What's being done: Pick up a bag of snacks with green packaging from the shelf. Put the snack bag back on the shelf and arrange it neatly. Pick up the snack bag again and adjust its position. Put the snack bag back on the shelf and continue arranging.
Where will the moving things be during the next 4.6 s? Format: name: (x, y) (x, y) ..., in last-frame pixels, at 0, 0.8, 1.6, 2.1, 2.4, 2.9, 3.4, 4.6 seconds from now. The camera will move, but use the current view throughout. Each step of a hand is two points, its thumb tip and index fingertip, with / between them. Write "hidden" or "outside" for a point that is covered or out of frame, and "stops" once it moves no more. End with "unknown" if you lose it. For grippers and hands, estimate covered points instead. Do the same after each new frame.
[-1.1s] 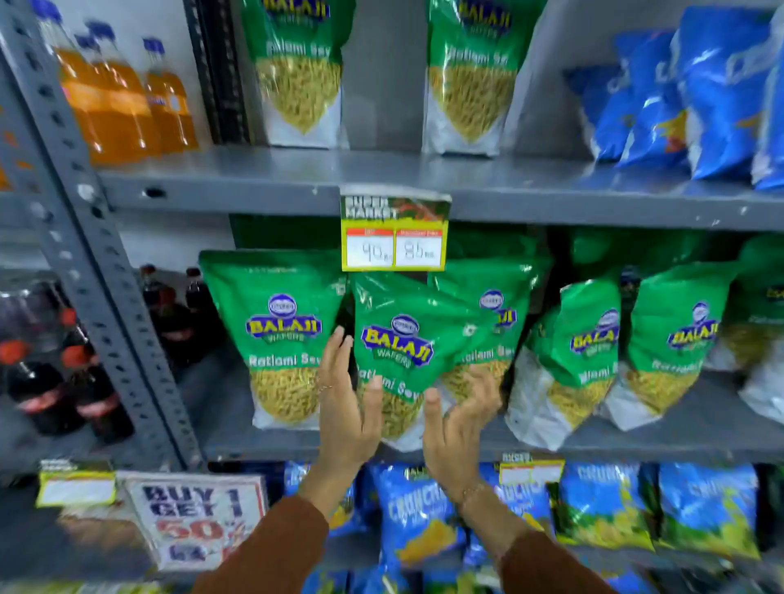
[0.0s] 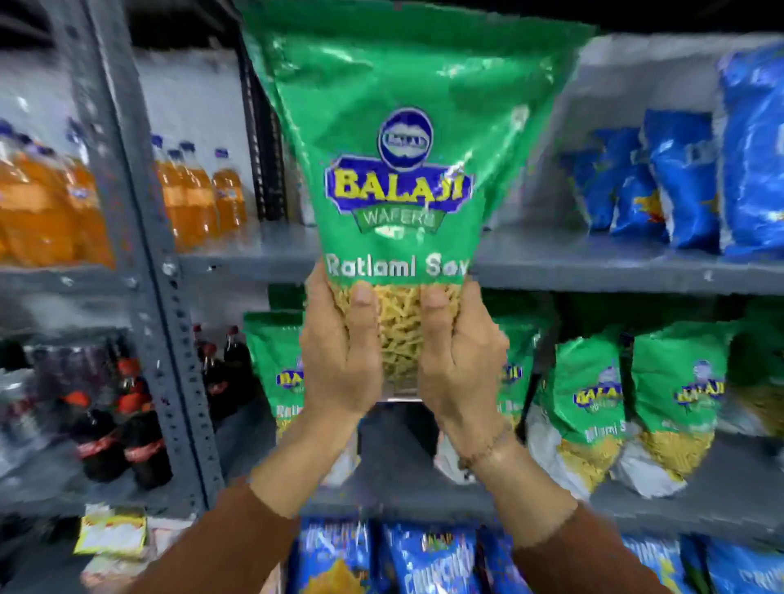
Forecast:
green Balaji Ratlami Sev bag: (402, 208) (333, 130) (334, 221) stops
green Balaji Ratlami Sev bag: (583, 410) (583, 410) (583, 410) (564, 392) (570, 404) (707, 290) (702, 95) (559, 219)
left hand: (361, 277)/(357, 249) (308, 125)/(310, 133) (513, 405)/(506, 383) (595, 418)/(559, 404) (572, 425)/(553, 423) (723, 316)/(707, 320) (695, 57)/(647, 82) (370, 320)/(355, 304)
right hand: (440, 288)/(431, 277) (341, 135)/(342, 151) (576, 415)/(578, 413) (607, 419)/(583, 414) (632, 433)/(605, 435) outside/(775, 323) outside/(768, 91) (443, 334)/(433, 325)

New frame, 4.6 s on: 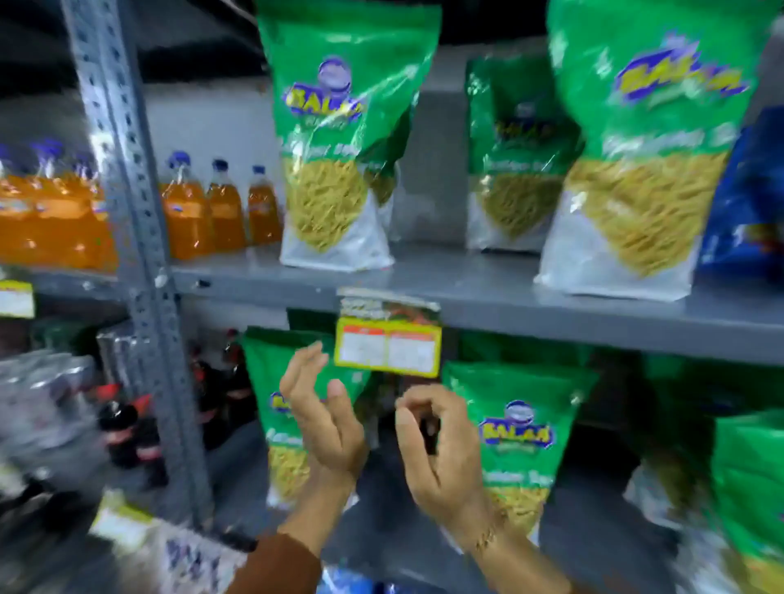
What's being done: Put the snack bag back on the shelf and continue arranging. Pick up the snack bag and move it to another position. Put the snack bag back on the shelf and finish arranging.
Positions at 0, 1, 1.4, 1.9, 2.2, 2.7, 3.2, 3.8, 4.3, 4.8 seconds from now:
green Balaji Ratlami Sev bag: (514, 447) (514, 447) (502, 452) (506, 460) (504, 466) (496, 467) (496, 467) (496, 467) (496, 467) hidden
green Balaji Ratlami Sev bag: (747, 505) (747, 505) (747, 505) (747, 505) (747, 505) (747, 505) (781, 521) (783, 527) (766, 523) (766, 523)
left hand: (330, 369)/(324, 346) (288, 484)/(276, 451) (461, 476)/(435, 448) (454, 479)/(466, 482) (454, 482)/(465, 485) outside/(662, 540) (729, 533)/(719, 527) (729, 538)/(715, 517) outside outside
right hand: (404, 402)/(402, 386) (340, 503)/(393, 472) (540, 475)/(557, 469) (521, 503)/(522, 483) (520, 505)/(526, 486) outside outside outside outside outside

